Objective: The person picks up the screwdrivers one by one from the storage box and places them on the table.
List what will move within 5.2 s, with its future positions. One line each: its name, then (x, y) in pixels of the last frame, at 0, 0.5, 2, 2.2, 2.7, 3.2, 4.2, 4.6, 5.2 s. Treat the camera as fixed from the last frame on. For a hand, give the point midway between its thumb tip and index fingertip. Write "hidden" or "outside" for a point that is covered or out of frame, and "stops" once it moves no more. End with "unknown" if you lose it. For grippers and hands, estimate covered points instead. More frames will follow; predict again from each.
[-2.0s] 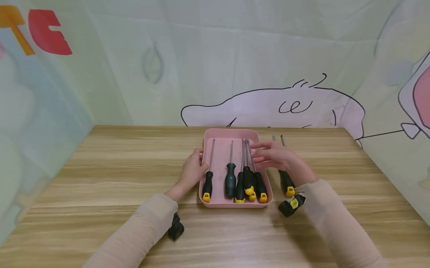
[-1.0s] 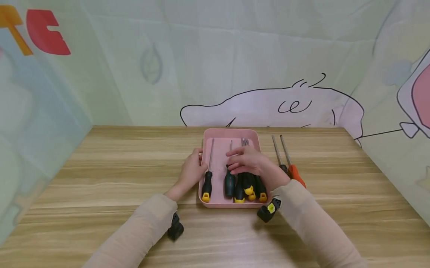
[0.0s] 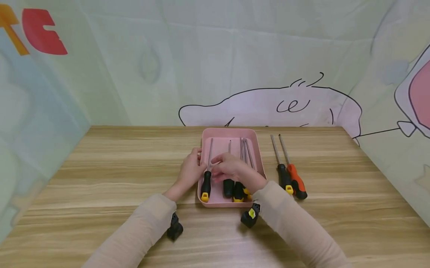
black and yellow screwdriver: (208, 175) (206, 175) (206, 174) (207, 173) (208, 171) (210, 168) (215, 165) (219, 163) (229, 158)
right hand: (203, 166) (199, 169) (196, 171) (197, 171) (198, 167) (199, 165) (204, 159) (208, 157) (218, 153)

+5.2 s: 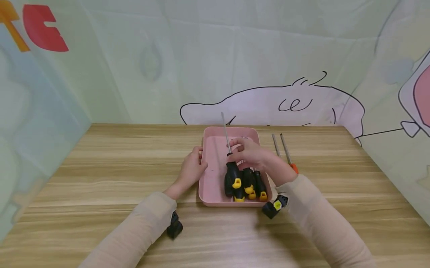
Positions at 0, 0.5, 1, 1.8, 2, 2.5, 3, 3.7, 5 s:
black and yellow screwdriver: (230, 157) (245, 153) (269, 153) (290, 154) (294, 154) (302, 160) (308, 167) (305, 172) (305, 173)
right hand: (219, 153) (234, 149) (255, 148) (277, 150) (280, 151) (288, 155) (293, 162) (292, 169) (292, 168)

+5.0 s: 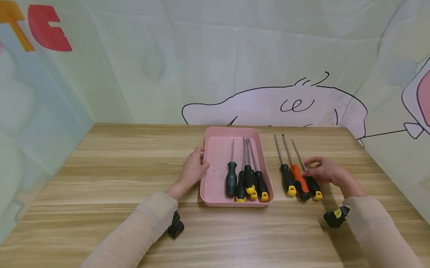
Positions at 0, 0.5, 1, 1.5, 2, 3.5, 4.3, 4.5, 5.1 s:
dark green screwdriver: (232, 169) (232, 169) (232, 169) (232, 169) (232, 169) (231, 169) (224, 171) (224, 172) (225, 165)
right hand: (294, 169) (292, 156) (271, 147) (254, 146) (238, 149) (220, 163) (212, 169) (212, 168) (213, 162)

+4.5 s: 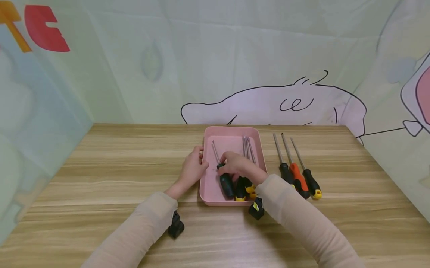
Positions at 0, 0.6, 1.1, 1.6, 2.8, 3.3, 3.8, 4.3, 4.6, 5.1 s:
dark green screwdriver: (223, 171) (224, 164) (231, 161) (242, 158) (271, 153) (275, 159) (271, 163) (271, 165) (272, 166) (276, 170)
right hand: (211, 168) (212, 162) (218, 158) (230, 153) (259, 149) (262, 156) (259, 160) (260, 162) (259, 162) (263, 159)

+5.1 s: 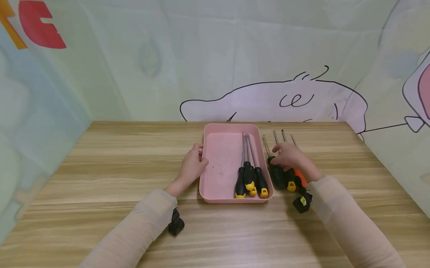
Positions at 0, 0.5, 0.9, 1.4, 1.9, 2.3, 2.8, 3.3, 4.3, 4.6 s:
left hand: (198, 152) (198, 151) (198, 151) (197, 152) (198, 151) (197, 151) (201, 148) (211, 158) (234, 167) (236, 166)
right hand: (263, 157) (264, 157) (260, 156) (253, 157) stops

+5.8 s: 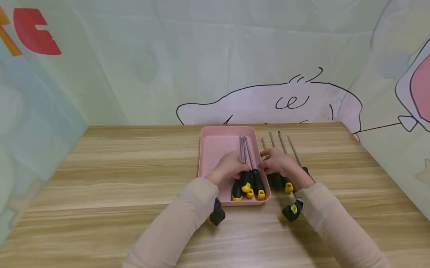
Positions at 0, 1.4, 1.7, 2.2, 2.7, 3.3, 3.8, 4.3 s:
black and yellow screwdriver: (244, 166) (239, 166) (235, 165) (223, 159) (209, 155) (196, 154) (188, 160) (187, 164)
left hand: (239, 165) (231, 168) (228, 165) (218, 159) (204, 154) (191, 154) (184, 159) (183, 163)

